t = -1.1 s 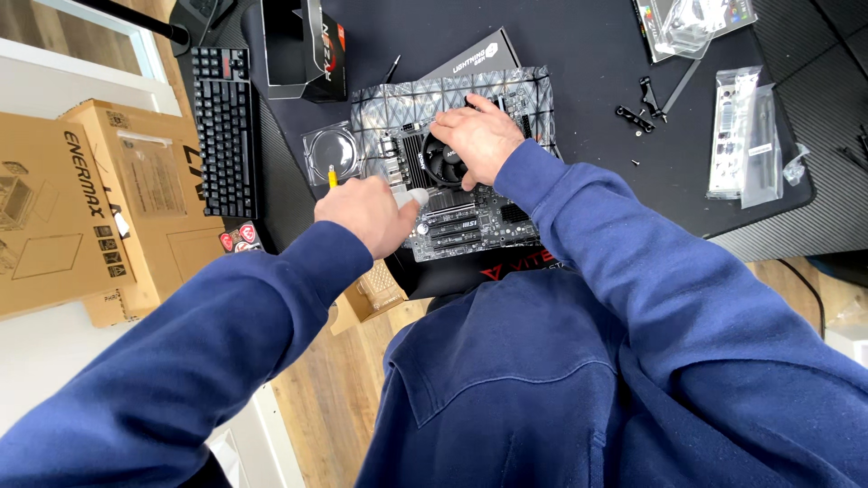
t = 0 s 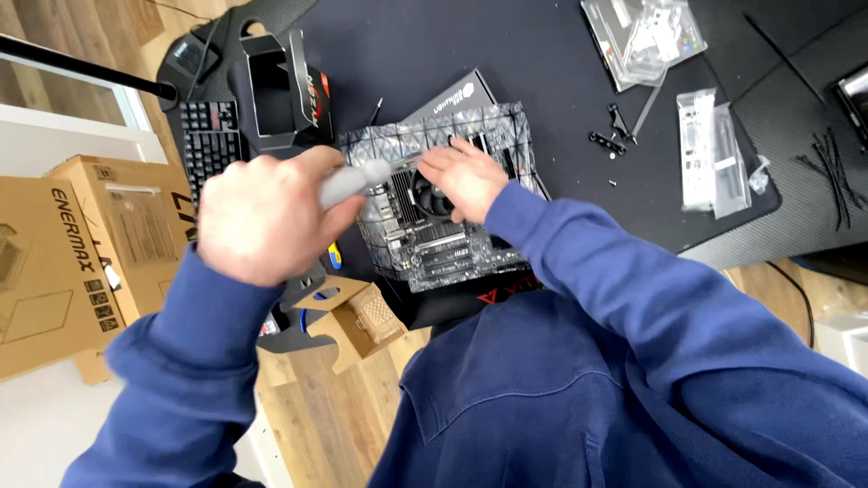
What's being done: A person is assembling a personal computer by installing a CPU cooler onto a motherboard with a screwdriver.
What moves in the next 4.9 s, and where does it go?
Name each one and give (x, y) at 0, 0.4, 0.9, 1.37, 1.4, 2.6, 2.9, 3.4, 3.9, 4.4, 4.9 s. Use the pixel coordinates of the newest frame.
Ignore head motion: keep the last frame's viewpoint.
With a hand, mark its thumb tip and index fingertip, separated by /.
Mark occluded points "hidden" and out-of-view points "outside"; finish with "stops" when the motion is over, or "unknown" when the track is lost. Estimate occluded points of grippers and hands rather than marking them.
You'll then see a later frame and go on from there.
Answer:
gray-handled screwdriver: (355, 179) (418, 136) (432, 124) (442, 119) (441, 117) (426, 99) (421, 93) (413, 223) (451, 222) (461, 230) (472, 240)
left hand: (354, 201)/(334, 167) (403, 151)/(405, 126) (421, 136)/(416, 114) (442, 112)/(414, 109) (442, 112)/(413, 108) (446, 135)/(430, 125) (420, 108)/(397, 90) (398, 240)/(394, 214) (430, 239)/(444, 217) (454, 230)/(449, 231) (452, 260)/(448, 256)
right hand: (460, 223)/(423, 164) (451, 225)/(442, 211) (448, 213)/(445, 208) (446, 214)/(442, 208) (446, 214)/(442, 208) (446, 215)/(442, 209) (450, 215)/(445, 211) (477, 179)/(461, 171) (461, 173)/(455, 163) (459, 172)/(469, 168) (457, 176)/(463, 174)

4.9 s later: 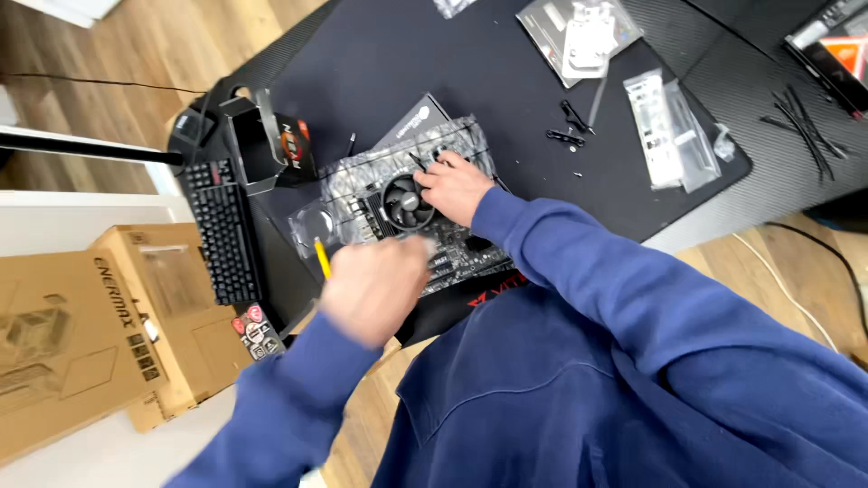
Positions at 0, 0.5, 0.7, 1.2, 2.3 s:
gray-handled screwdriver: (429, 247) (303, 208) (318, 181) (333, 171) hidden
left hand: (412, 267)/(409, 264) (302, 224)/(282, 215) (317, 194)/(301, 181) (330, 187)/(321, 169) (363, 165)/(363, 172)
right hand: (425, 192)/(431, 189) (442, 205)/(435, 199) (432, 208)/(432, 196) (419, 222)/(418, 189) (419, 223)/(420, 193)

